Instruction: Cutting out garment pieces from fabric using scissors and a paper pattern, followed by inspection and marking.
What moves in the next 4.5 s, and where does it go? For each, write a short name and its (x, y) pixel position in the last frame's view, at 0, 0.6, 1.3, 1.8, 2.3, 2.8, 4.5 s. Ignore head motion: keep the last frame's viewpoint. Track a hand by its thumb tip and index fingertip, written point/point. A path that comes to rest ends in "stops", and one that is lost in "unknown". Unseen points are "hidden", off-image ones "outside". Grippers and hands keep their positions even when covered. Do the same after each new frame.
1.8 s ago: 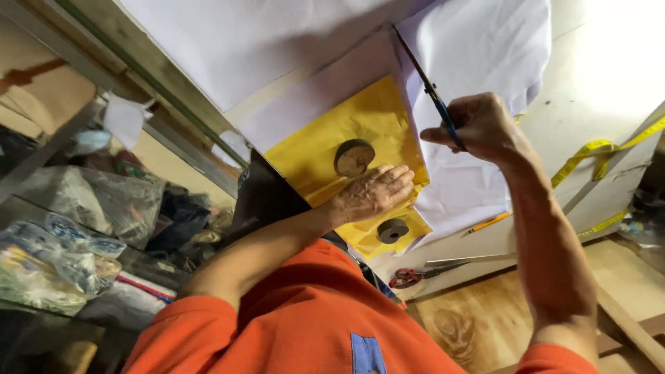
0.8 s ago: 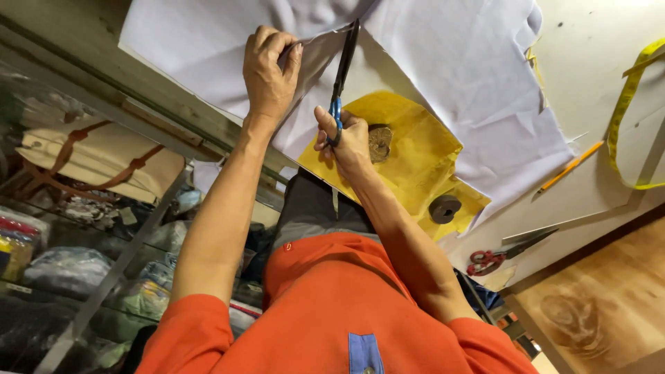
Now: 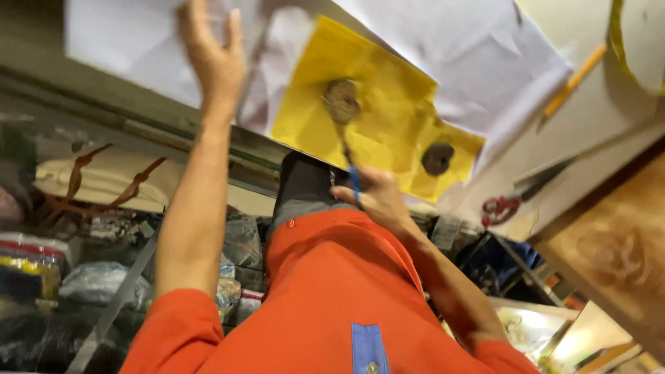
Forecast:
blue-handled scissors: (347, 154) (522, 185) (456, 235) (432, 235) (417, 233) (487, 236) (546, 200)
rough brown weight: (342, 101) (342, 101) (342, 101) (342, 101) (342, 101) (342, 101) outside
large white fabric sheet: (405, 31) outside stops
left hand: (232, 11)/outside (327, 167)/(328, 158) (425, 189)/(430, 192) (426, 202)/(434, 191) (434, 195)/(432, 193) (408, 175)/(415, 162) outside
right hand: (333, 192)/(359, 194) (488, 191)/(502, 208) (429, 246)/(432, 256) (405, 245)/(407, 258) (390, 241)/(394, 255) (457, 242)/(464, 252) (419, 160)/(451, 142)

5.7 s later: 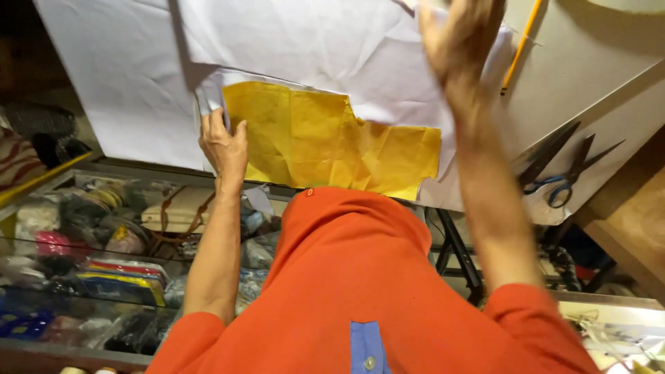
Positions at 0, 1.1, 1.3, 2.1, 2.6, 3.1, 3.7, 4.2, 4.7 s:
yellow paper pattern: (330, 142) (339, 152) (367, 107) (572, 260) stops
cut white garment piece: (213, 99) (213, 99) (213, 99) (324, 160) (331, 111) (365, 130) (353, 151) (423, 83) outside
left hand: (243, 126)/(222, 111) (234, 159)/(207, 153) (237, 157)/(211, 156) (270, 172)/(260, 149) (215, 122)/(197, 84) (174, 104)/(180, 98) (207, 102)/(206, 90) (320, 117)/(325, 82) (231, 101)/(219, 90)

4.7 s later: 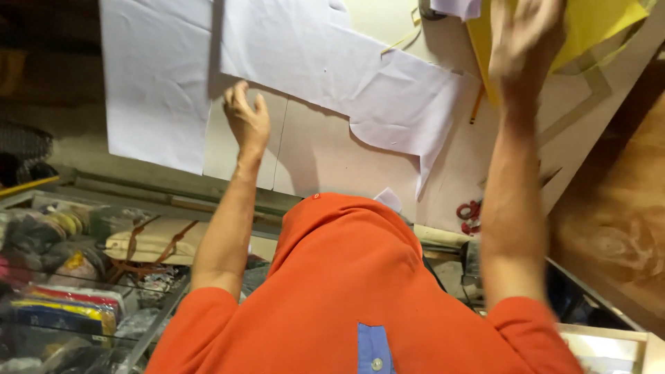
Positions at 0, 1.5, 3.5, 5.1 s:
large white fabric sheet: (260, 47) (253, 72) (286, 78) (303, 86)
left hand: (255, 97)/(247, 86) (195, 129)/(181, 122) (320, 144)/(321, 136) (138, 124)/(145, 112)

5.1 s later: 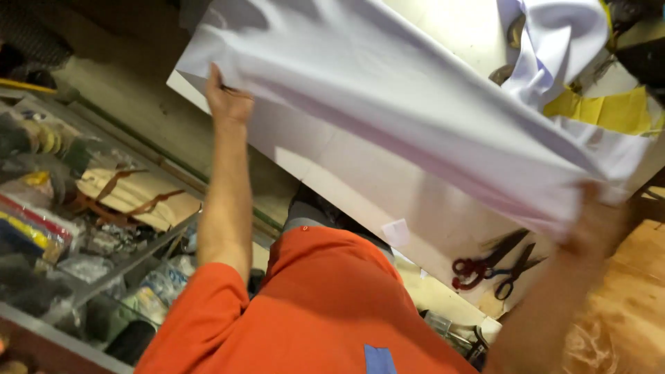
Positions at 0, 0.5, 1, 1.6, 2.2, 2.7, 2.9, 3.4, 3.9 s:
large white fabric sheet: (395, 88) (400, 109) (405, 130) (368, 130) (408, 144) (455, 174) (468, 179) (412, 152) (403, 156)

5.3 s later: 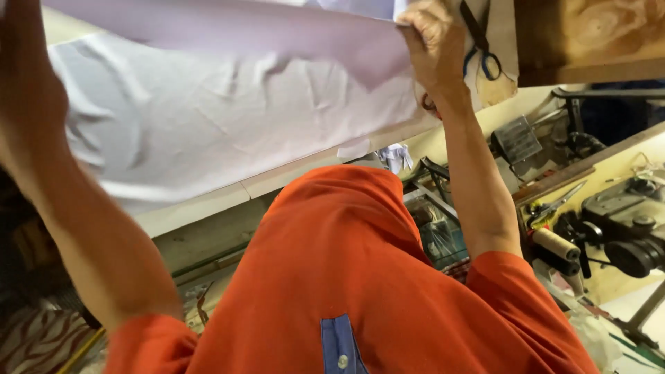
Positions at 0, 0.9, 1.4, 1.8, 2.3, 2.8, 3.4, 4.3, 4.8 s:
large white fabric sheet: (244, 88) (251, 104) (255, 103) (257, 104) (255, 108) (249, 117) (238, 110) (247, 84) (239, 99)
left hand: (3, 43)/outside (214, 164)/(207, 160) (210, 169)/(207, 169) (209, 169)/(207, 170) (213, 174)/(212, 176) (222, 178)/(219, 183) (227, 183)/(218, 184) (224, 185)/(220, 192) (226, 186)/(220, 194)
right hand: (396, 21)/(398, 20) (397, 103)/(408, 103) (396, 117)/(396, 122) (401, 122)/(399, 126) (397, 123)/(400, 127) (397, 123)/(401, 129) (397, 119)/(408, 124) outside unknown

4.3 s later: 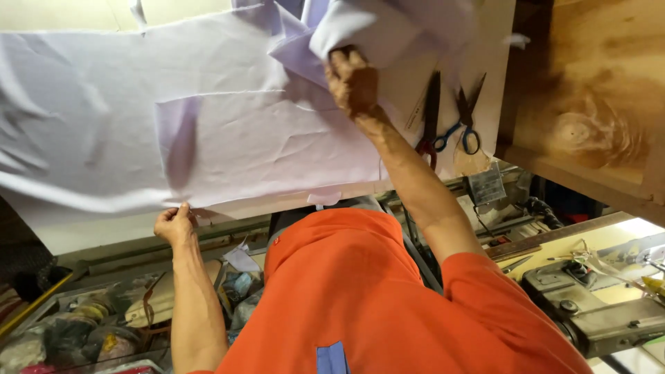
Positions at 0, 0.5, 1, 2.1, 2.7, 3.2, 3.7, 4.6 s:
large white fabric sheet: (223, 114) (216, 111) (204, 108) (210, 135) (202, 135) (204, 135) (211, 136) (215, 137)
orange pencil: hidden hidden hidden (383, 116) (361, 114) (345, 109) (413, 195) (398, 168)
left hand: (185, 202)/(179, 210) (186, 203)/(179, 210) (190, 200)/(183, 207) (185, 203)/(179, 212) (186, 201)/(178, 207) (186, 202)/(179, 209) (170, 205)/(174, 202) (186, 204)/(178, 204)

